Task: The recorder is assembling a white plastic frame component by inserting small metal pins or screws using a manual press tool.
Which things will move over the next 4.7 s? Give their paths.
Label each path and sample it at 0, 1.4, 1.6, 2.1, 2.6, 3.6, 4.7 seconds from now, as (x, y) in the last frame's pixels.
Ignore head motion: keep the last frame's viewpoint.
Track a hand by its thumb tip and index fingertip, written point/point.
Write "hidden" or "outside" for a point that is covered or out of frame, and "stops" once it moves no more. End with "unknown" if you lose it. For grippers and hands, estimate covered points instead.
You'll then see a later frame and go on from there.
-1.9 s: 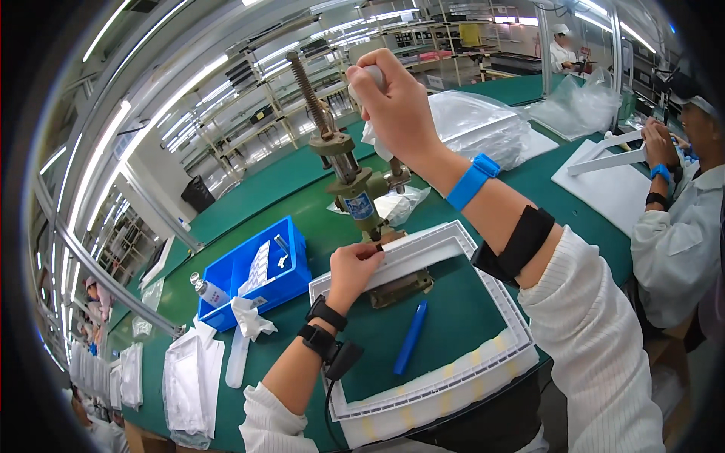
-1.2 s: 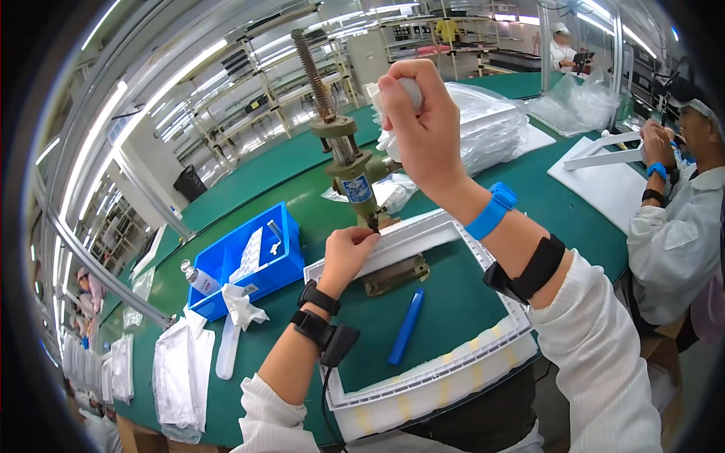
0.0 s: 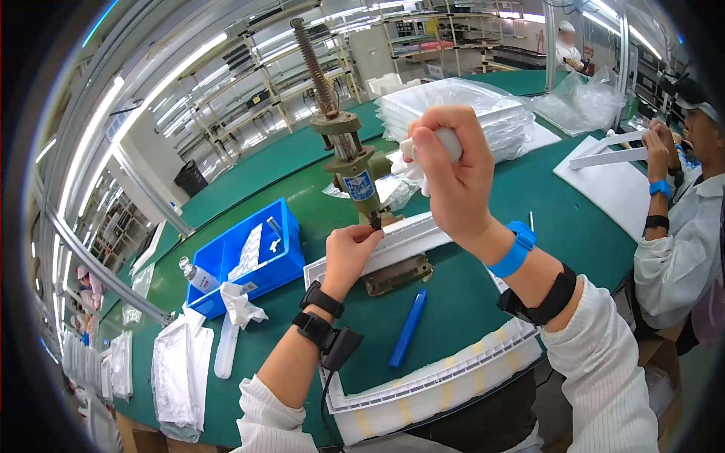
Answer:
cloth-wrapped press lever: (421, 159) (415, 148) (427, 181) (430, 199) (428, 194) (368, 92) (368, 92)
left hand: (381, 233)/(372, 233) (381, 234)/(373, 231) (381, 235)/(373, 230) (381, 235)/(373, 232) (379, 236)/(371, 234) (507, 312)/(513, 304) (559, 343)/(564, 332)
right hand: (413, 133)/(420, 128) (411, 115)/(415, 116) (427, 164)/(429, 165) (442, 217)/(441, 218) (438, 209)/(437, 214) (408, 47)/(405, 39) (447, 76)/(440, 73)

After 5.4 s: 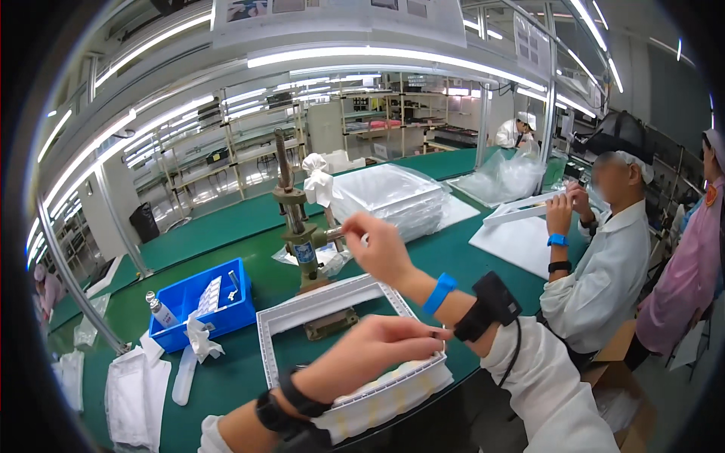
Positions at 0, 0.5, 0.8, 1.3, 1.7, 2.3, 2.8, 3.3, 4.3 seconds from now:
cloth-wrapped press lever: (321, 188) (321, 188) (321, 188) (321, 188) (322, 185) (317, 188) (339, 211) (356, 264) (361, 277)
left hand: (428, 340)/(440, 338) (302, 273)/(310, 275) (333, 287)/(332, 289) (320, 314)/(316, 304) (311, 294)/(307, 292) (320, 298)/(315, 296) stops
right hand: (351, 238)/(347, 231) (279, 396)/(237, 377) (264, 413)/(241, 388) (235, 349)/(227, 325) (329, 153)/(326, 158) (304, 154)/(305, 154) (342, 186)/(335, 190) (368, 280)/(361, 279) (375, 307)/(370, 308)

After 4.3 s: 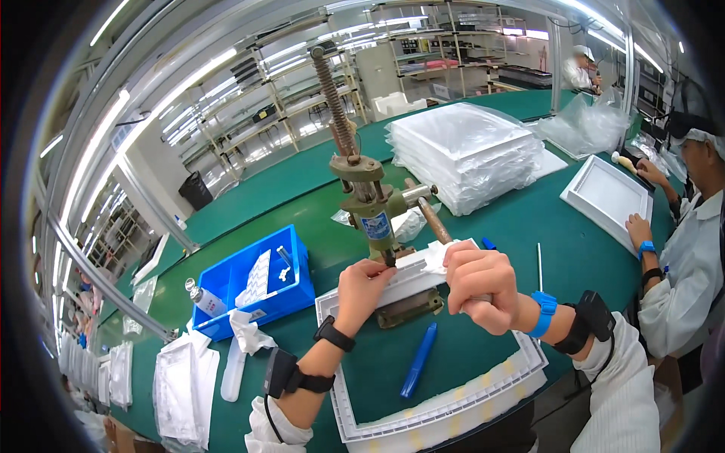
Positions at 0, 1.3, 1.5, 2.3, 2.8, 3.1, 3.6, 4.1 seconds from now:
white rectangular plastic frame: (427, 344) (425, 346) (422, 340) (432, 334) (446, 361) (448, 371) (417, 372) (430, 351)
cloth-wrapped press lever: (451, 258) (446, 243) (408, 145) (388, 129) stops
left hand: (393, 272)/(385, 269) (393, 270)/(385, 266) (389, 268)/(381, 264) (338, 300)/(336, 296) (325, 317)/(331, 317) (319, 370)/(322, 370) (295, 418)/(300, 421) (316, 440)/(318, 439)
right hand: (473, 307)/(466, 307) (456, 281)/(455, 281) (413, 125)/(398, 108) (489, 410)/(476, 384) (536, 373)/(531, 374) (563, 364)/(557, 371) (510, 329)/(507, 338) (484, 309)/(481, 304)

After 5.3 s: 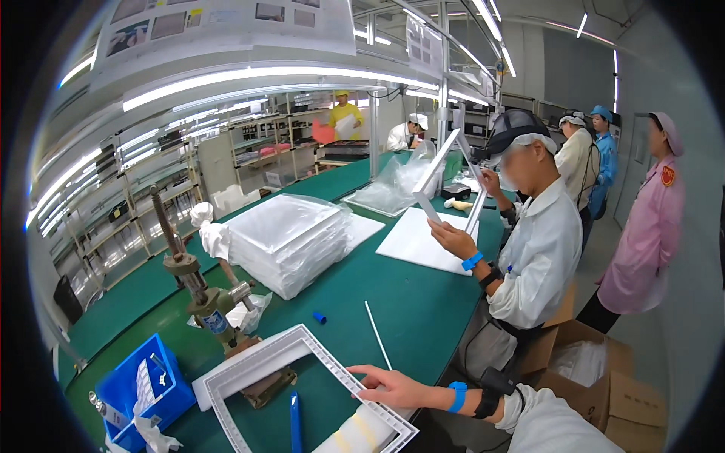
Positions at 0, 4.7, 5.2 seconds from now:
right hand: (361, 395)/(348, 369) (475, 315)/(466, 331) outside

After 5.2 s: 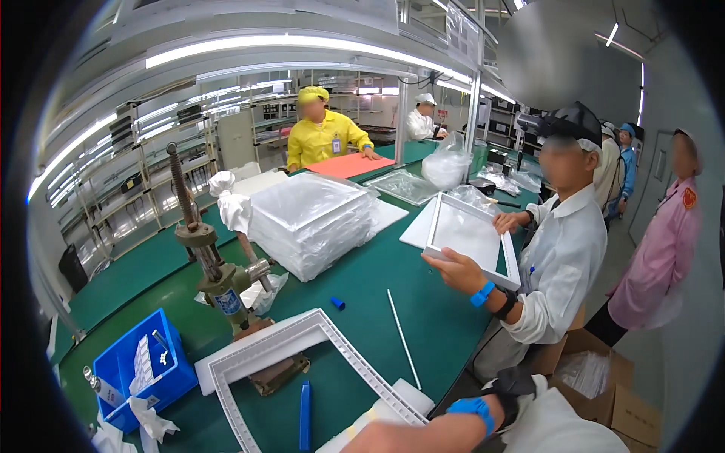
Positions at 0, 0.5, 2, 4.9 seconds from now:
right hand: outside outside (351, 306)/(355, 325) unknown

